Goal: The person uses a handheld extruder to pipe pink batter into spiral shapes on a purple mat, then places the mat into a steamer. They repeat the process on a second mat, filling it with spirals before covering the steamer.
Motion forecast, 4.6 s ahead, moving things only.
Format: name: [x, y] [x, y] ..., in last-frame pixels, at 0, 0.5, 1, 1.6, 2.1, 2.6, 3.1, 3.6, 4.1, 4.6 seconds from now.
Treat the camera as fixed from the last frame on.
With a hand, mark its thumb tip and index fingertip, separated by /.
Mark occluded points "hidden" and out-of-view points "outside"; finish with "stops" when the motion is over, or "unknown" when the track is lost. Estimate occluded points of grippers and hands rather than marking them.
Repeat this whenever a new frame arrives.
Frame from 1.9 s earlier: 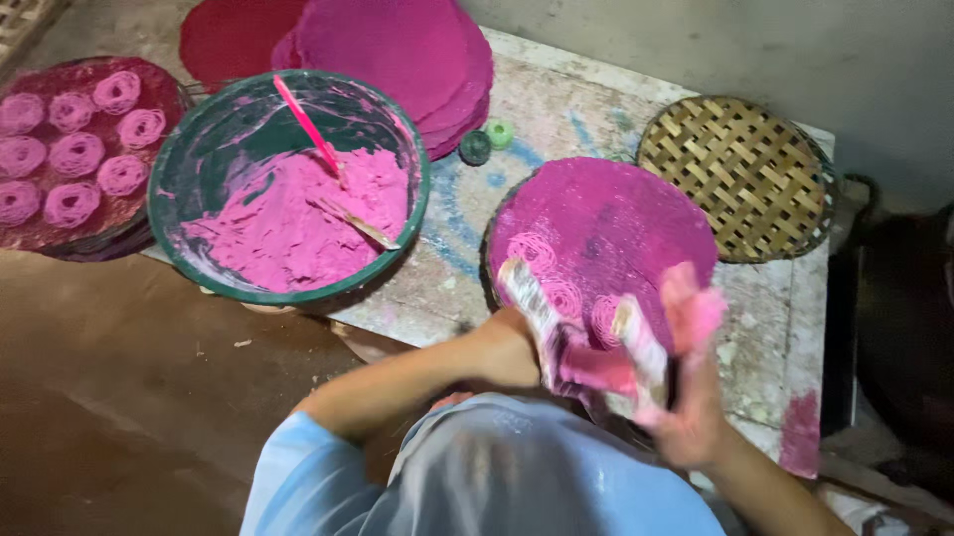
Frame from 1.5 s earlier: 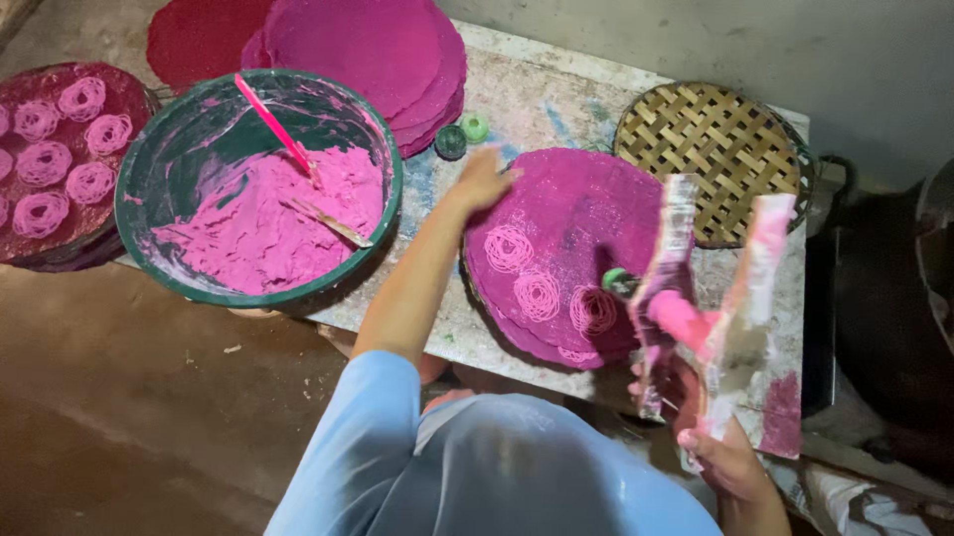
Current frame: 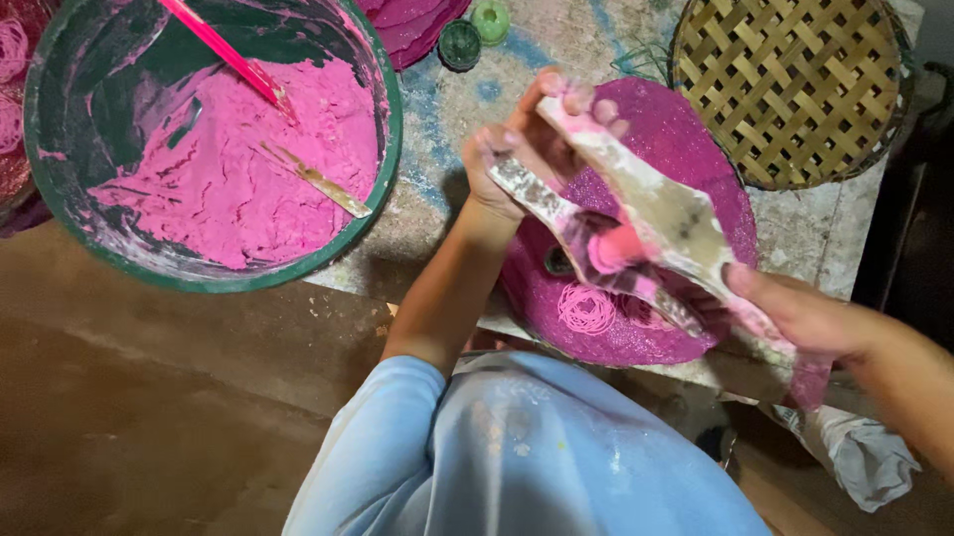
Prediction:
wooden hand-press batter extruder: [638, 238] [613, 236] [614, 183] [626, 160] [673, 250] [684, 206] [690, 196] [678, 171] [638, 176] [569, 142]
left hand: [509, 136]/[550, 97] [492, 118]/[519, 105] [480, 53]/[532, 31] [519, 225]/[512, 150] [584, 124]/[660, 89] [596, 85]/[619, 90] [606, 69]/[628, 75] [591, 132]/[617, 153] [524, 86]/[570, 56] [441, 37]/[468, 47]
right hand: [735, 273]/[715, 292] [689, 277]/[666, 298] [687, 218]/[657, 246] [698, 213]/[659, 209] [740, 288]/[686, 303] [746, 245]/[711, 287] [746, 234]/[718, 268] [741, 217]/[704, 218] [706, 217]/[662, 242] [629, 165]/[622, 198]

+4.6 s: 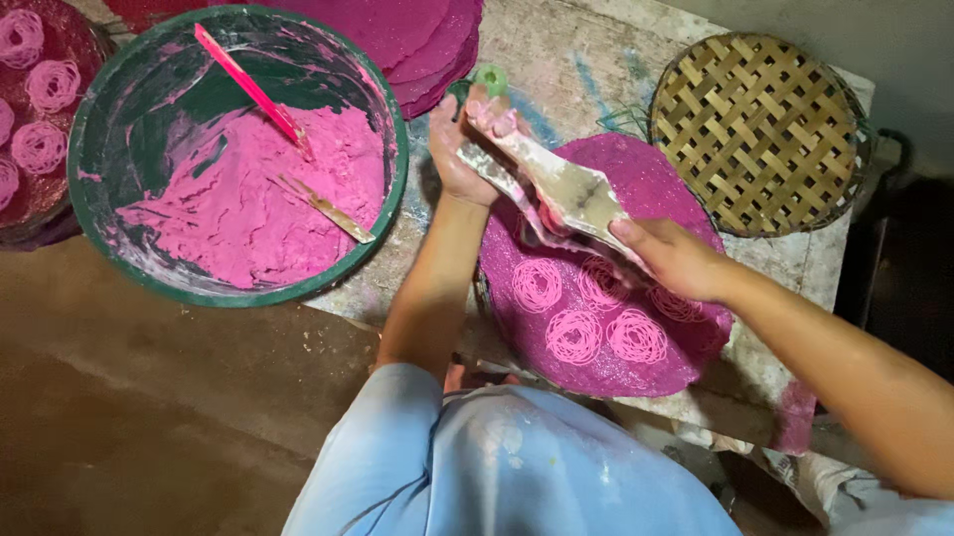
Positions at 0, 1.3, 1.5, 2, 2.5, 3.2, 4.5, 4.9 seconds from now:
wooden hand-press batter extruder: [563, 197] [600, 145] [615, 160] [593, 151] [592, 152] [629, 118] [622, 198] [654, 188]
left hand: [447, 98]/[471, 108] [520, 204]/[510, 147] [521, 179]/[513, 132] [491, 50]/[513, 81] [494, 49]/[515, 77] [555, 105]/[563, 125] [533, 102]/[550, 127] [584, 105]/[631, 129]
right hand: [620, 222]/[614, 252] [650, 178]/[636, 197] [668, 194]/[643, 224] [642, 178]/[635, 201] [646, 172]/[646, 205] [678, 147]/[664, 181] [675, 221]/[675, 251] [706, 215]/[693, 232]

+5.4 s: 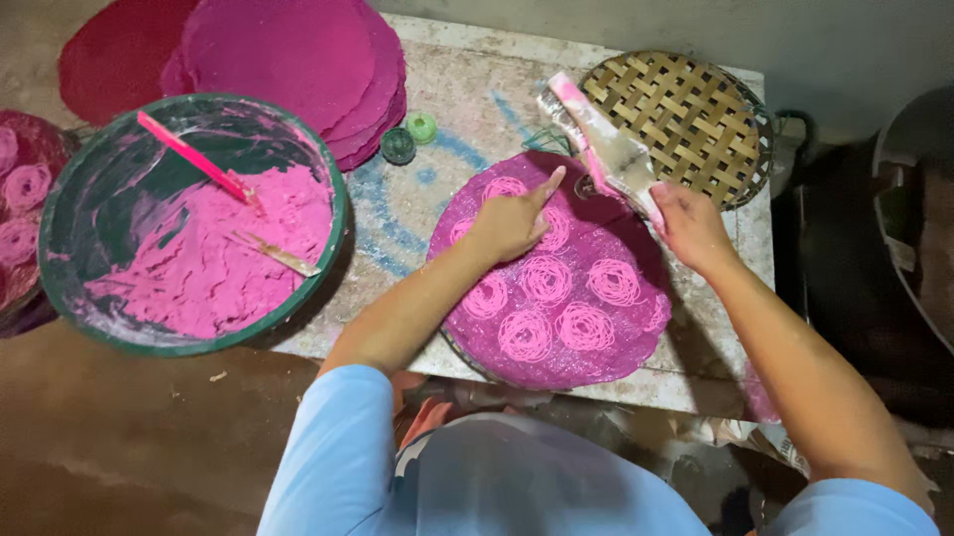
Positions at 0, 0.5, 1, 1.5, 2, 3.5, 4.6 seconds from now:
wooden hand-press batter extruder: [614, 161] [415, 353] [296, 425] [203, 243] [127, 233] [203, 226] [166, 207]
left hand: [540, 221]/[547, 169] [412, 362]/[466, 307] [284, 448]/[304, 389] [211, 302]/[245, 279] [180, 246]/[167, 241] [211, 235]/[194, 214] [201, 214]/[107, 183]
right hand: [655, 188]/[647, 207] [505, 335]/[486, 283] [374, 384]/[401, 359] [231, 158]/[177, 89] [294, 157]/[294, 148] [243, 223]/[238, 227] [340, 262]/[307, 240]

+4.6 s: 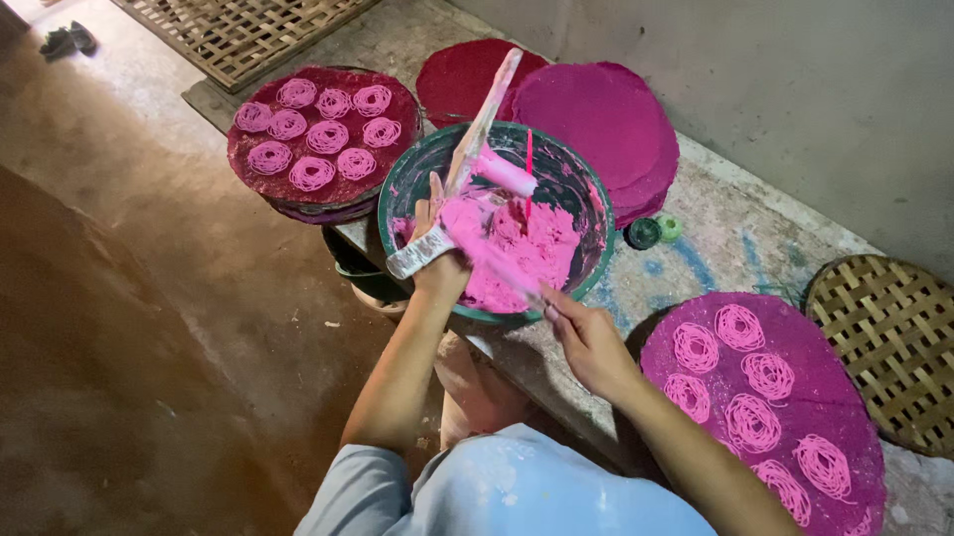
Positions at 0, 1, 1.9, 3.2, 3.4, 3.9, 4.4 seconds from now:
wooden hand-press batter extruder: [465, 208] [496, 277] [477, 243] [770, 458] outside outside outside
purple mat on a round tray: [760, 421] [760, 421] [760, 421] [760, 421] [711, 422] [707, 388] [722, 373]
flat wooden batter spatula: [510, 272] [527, 292] [560, 311] stops
left hand: [482, 224]/[445, 175] [491, 313]/[488, 264] [473, 303]/[487, 277] [689, 438]/[703, 370] [634, 465]/[591, 390] [591, 364]/[574, 332] [608, 372]/[614, 348]
right hand: [558, 315]/[541, 283] [564, 314]/[553, 305] [577, 249]/[588, 173] outside/[781, 496] outside outside outside

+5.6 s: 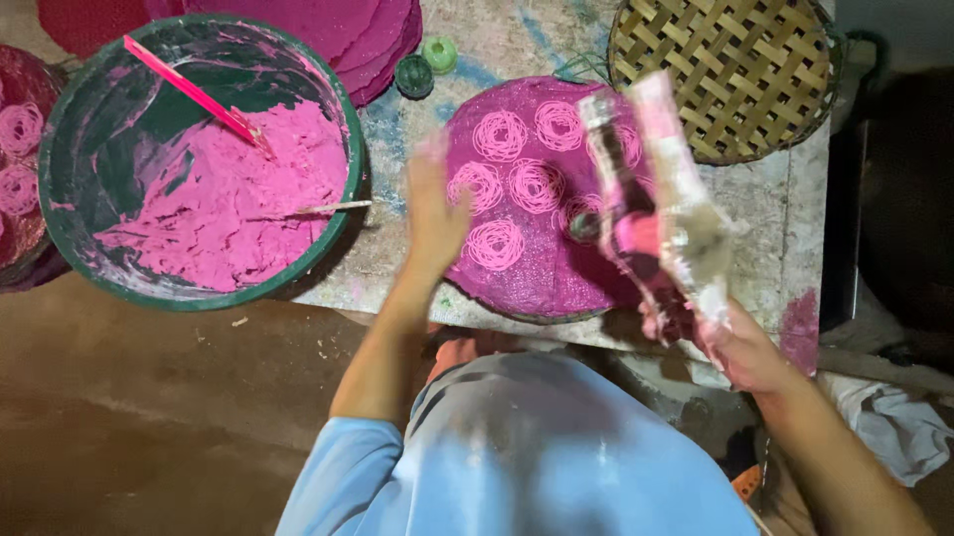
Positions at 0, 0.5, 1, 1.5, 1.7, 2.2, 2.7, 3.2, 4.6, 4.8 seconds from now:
wooden hand-press batter extruder: [659, 235] [623, 244] [609, 217] [606, 204] [604, 208] [650, 214] [679, 243] [670, 226] [761, 216] [752, 208]
left hand: [477, 183]/[454, 133] [515, 173]/[534, 133] [486, 144]/[507, 138] [492, 125]/[509, 118] [512, 135]/[557, 143] [523, 293]/[528, 237] [569, 134]/[590, 151] [567, 122]/[585, 140] [385, 256]/[376, 230] [399, 228]/[403, 207]
right hand: [708, 323]/[656, 285] [707, 257]/[669, 301] [678, 247]/[670, 293] [677, 231]/[669, 267] [671, 232]/[657, 273] [719, 255]/[676, 265] [739, 277]/[713, 306] [728, 263]/[717, 299] [741, 257]/[789, 256] [729, 252]/[794, 238]

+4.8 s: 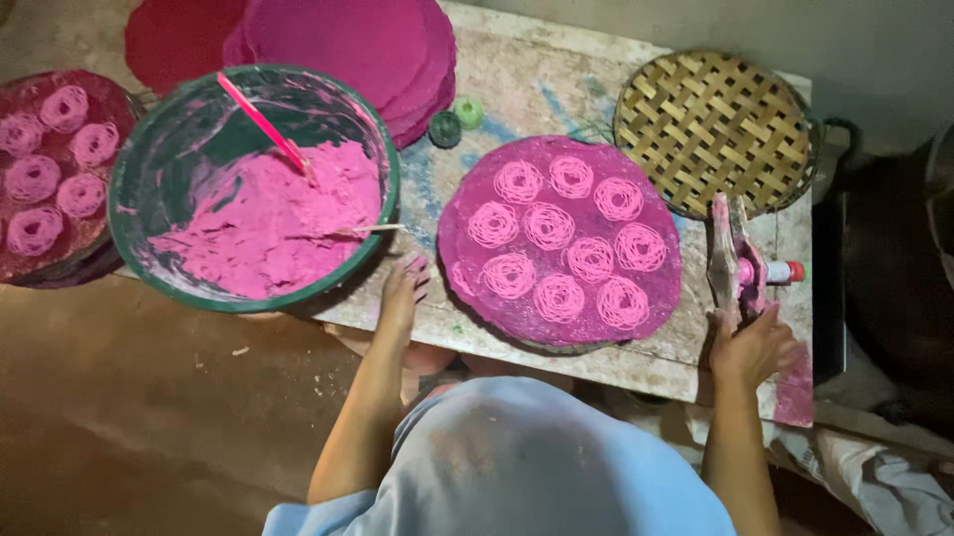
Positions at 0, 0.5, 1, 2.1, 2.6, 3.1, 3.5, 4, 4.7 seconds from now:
purple mat on a round tray: [559, 241] [576, 252] [563, 278] outside outside outside outside outside outside
small dark green cap: [444, 130] [444, 130] [444, 130] [444, 130] [471, 100] [465, 115] [460, 127] [455, 141] [45, 204]
small light green cap: [468, 113] [468, 113] [468, 113] [468, 113] [475, 111] [480, 110] [488, 159] [362, 179] [131, 216]
left hand: [415, 267]/[420, 248] [466, 222]/[478, 198] [413, 282]/[422, 240] outside unknown
right hand: [722, 311]/[782, 301] [681, 297]/[680, 275] [743, 305]/[734, 274] [490, 123]/[499, 85] [464, 115]/[482, 75] [460, 125]/[495, 109] [501, 143]/[529, 147] [453, 146]/[463, 111] [115, 237]/[89, 195]

